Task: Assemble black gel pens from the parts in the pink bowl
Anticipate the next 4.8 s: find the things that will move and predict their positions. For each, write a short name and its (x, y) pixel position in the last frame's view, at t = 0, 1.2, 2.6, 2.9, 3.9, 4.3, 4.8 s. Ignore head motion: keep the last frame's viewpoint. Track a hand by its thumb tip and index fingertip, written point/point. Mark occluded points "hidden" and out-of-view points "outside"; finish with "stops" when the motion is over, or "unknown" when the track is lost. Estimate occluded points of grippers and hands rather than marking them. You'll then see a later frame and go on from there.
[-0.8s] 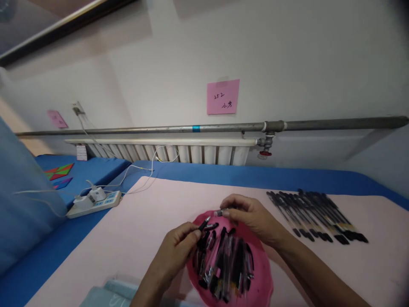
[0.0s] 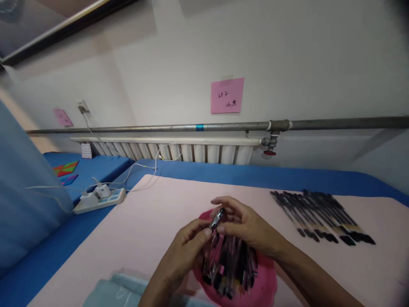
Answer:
black gel pen: (212, 227) (284, 212) (285, 214) (285, 214) (285, 214) hidden hidden
clear pen cap with black clip: (218, 217) (275, 198) hidden hidden hidden hidden hidden
clear pen barrel: hidden hidden (215, 238) (216, 232) (216, 233) (224, 239) (246, 256)
black ink refill: hidden hidden hidden hidden (243, 231) (268, 212) (285, 214)
left hand: (212, 230)/(215, 231) (209, 223)/(210, 217) (224, 252)/(226, 256) (219, 240)/(221, 246) (222, 239)/(221, 243) (221, 230)/(228, 232) (244, 258)/(251, 255)
right hand: (219, 225)/(213, 204) (293, 224)/(283, 224) (245, 268)/(239, 277) (245, 272)/(239, 278) (249, 241)/(232, 239) (261, 220)/(268, 222) (279, 224)/(282, 209)

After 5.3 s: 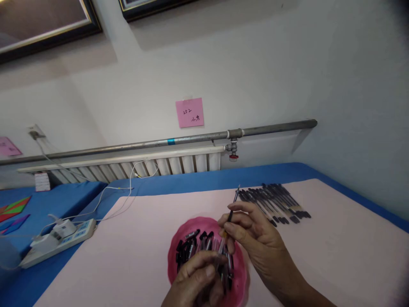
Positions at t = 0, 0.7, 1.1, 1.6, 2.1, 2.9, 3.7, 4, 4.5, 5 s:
clear pen barrel: (216, 258) (184, 245) (163, 233) (169, 236) (167, 235) (177, 235) (180, 233) (180, 234) stops
black ink refill: (232, 211) (167, 217) (146, 218) (158, 226) (158, 225) (168, 229) (171, 228) (172, 231) stops
left hand: (213, 262)/(223, 259) (177, 231)/(180, 223) (156, 226)/(156, 217) (159, 227)/(162, 220) (157, 225)/(162, 219) (169, 229)/(170, 222) (174, 228)/(173, 223) (178, 228)/(175, 227) (177, 230)/(178, 230) (179, 230)/(180, 230)
right hand: (229, 221)/(230, 209) (224, 220)/(219, 213) (234, 243)/(232, 257) (217, 236)/(214, 243) (207, 277)/(205, 290) (198, 242)/(197, 243) (198, 243)/(193, 245) (199, 241)/(194, 245) (199, 243)/(197, 247) (199, 246)/(199, 251)

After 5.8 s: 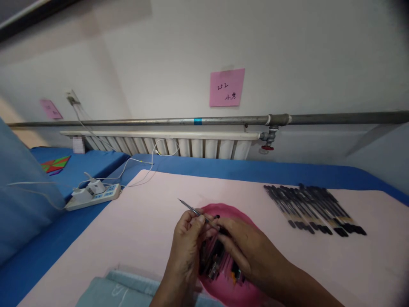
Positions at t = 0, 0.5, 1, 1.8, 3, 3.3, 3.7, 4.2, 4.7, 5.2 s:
clear pen barrel: (204, 218) (204, 220) (184, 222) (205, 228) (218, 242) (215, 243) (189, 223) (180, 220) (181, 219) (185, 220)
black ink refill: (197, 212) (197, 213) (183, 208) (208, 211) hidden hidden hidden hidden hidden hidden
black pen end plug: (222, 230) (204, 236) (186, 242) hidden hidden hidden hidden hidden hidden hidden
black rubber pen grip: hidden hidden hidden (232, 207) (228, 218) (223, 221) (192, 203) (181, 199) (183, 200) (187, 201)
left hand: (206, 214)/(204, 214) (208, 216)/(206, 217) (188, 210)/(190, 206) (207, 213)/(212, 211) (222, 227)/(222, 226) (219, 225)/(220, 215) (194, 205)/(199, 206) (183, 203)/(188, 203) (185, 204)/(189, 204) (189, 205)/(194, 206)
right hand: (224, 237)/(211, 226) (223, 237)/(210, 235) (222, 244)/(219, 252) (232, 210)/(227, 205) (229, 218)/(226, 206) (221, 227)/(218, 213) (241, 207)/(238, 209) (237, 220)/(229, 223) (262, 258)/(262, 271) unknown

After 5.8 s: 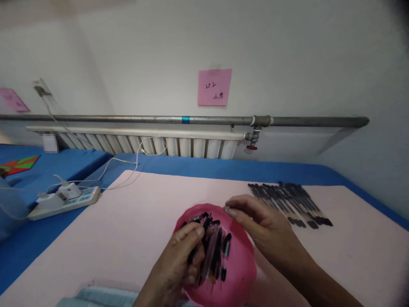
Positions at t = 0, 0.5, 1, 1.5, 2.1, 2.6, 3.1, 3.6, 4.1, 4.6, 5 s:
clear pen barrel: (195, 246) (202, 247) (203, 251) (203, 251) (202, 250) (198, 244) (200, 245) (200, 248) (194, 241) (185, 233) (190, 237)
black rubber pen grip: (204, 224) (212, 228) (214, 231) (213, 232) (211, 229) (206, 222) (209, 224) (209, 226) (202, 219) (190, 212) (198, 217)
silver pen tip cone: (226, 208) (219, 214) (219, 221) (220, 222) (217, 217) (210, 213) (213, 216) (214, 218) (206, 211) (193, 203) (201, 208)
left hand: (202, 223)/(208, 232) (211, 227)/(212, 238) (210, 230)/(210, 244) (208, 231)/(208, 248) (207, 226)/(208, 242) (204, 223)/(206, 236) (205, 225)/(205, 241) (207, 226)/(209, 238) (201, 221)/(203, 232) (191, 214)/(194, 224) (199, 219)/(201, 230)
right hand: (229, 210)/(223, 209) (220, 214)/(220, 213) (222, 220)/(221, 219) (218, 228)/(215, 228) (216, 219)/(215, 218) (217, 215)/(211, 212) (213, 215)/(210, 218) (215, 218)/(210, 217) (218, 210)/(212, 209) (214, 233)/(208, 233) (217, 214)/(209, 212)

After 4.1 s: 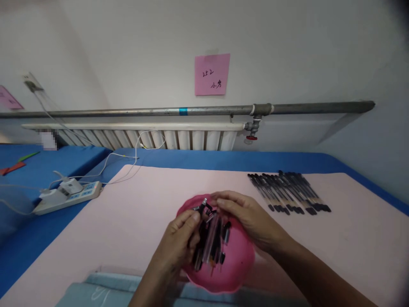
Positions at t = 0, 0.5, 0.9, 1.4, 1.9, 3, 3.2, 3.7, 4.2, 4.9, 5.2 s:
clear pen barrel: (194, 229) (186, 222) (191, 226) (200, 234) (200, 227) (334, 198) (314, 204) (303, 237) (314, 243) (319, 251) (319, 251)
black rubber pen grip: (201, 209) (189, 202) (197, 207) (209, 220) (207, 217) hidden hidden hidden hidden hidden hidden
silver pen tip cone: (205, 201) (192, 194) (200, 198) (215, 213) hidden hidden hidden hidden hidden hidden hidden
clear pen cap with black clip: hidden hidden (213, 201) (223, 205) (213, 209) (327, 181) (305, 190) (290, 220) (301, 224) stops
left hand: (200, 210)/(202, 221) (190, 204)/(194, 214) (198, 208)/(200, 219) (206, 221)/(203, 236) (204, 217)/(208, 220) unknown
right hand: (217, 199)/(212, 199) (214, 222)/(208, 222) (217, 203)/(208, 202) (228, 201)/(218, 202) (212, 214)/(206, 196) (357, 212)/(344, 212) (341, 221)/(329, 222) (342, 271)/(333, 275) (322, 285)/(310, 285) (260, 212)/(253, 213) (262, 208)/(255, 210)

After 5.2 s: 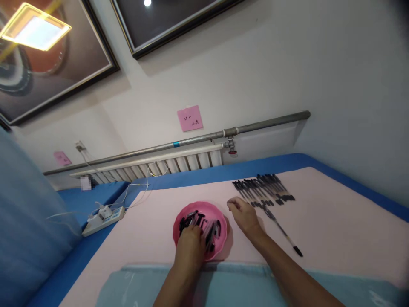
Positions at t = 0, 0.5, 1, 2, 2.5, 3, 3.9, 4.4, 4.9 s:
clear pen barrel: (194, 220) (204, 222) (227, 207) (200, 217) (193, 219) (186, 214) (180, 213) (174, 214) (175, 216)
black ink refill: hidden hidden (193, 217) (178, 205) (176, 206) (177, 208) (174, 207) (171, 208) (171, 210)
left hand: (203, 238)/(205, 239) (202, 224)/(205, 225) (194, 224)/(199, 224) (180, 204)/(177, 206) (179, 204)/(174, 206) (181, 205)/(175, 207) (170, 201)/(172, 198) (168, 203)/(174, 199) (168, 205)/(171, 200)
right hand: (231, 203)/(228, 206) (224, 203)/(221, 207) (226, 199)/(225, 202) (206, 221)/(201, 225) (205, 227)/(199, 231) (205, 230)/(199, 233) (218, 222)/(213, 230) (214, 241)/(210, 250) (214, 244)/(212, 253)

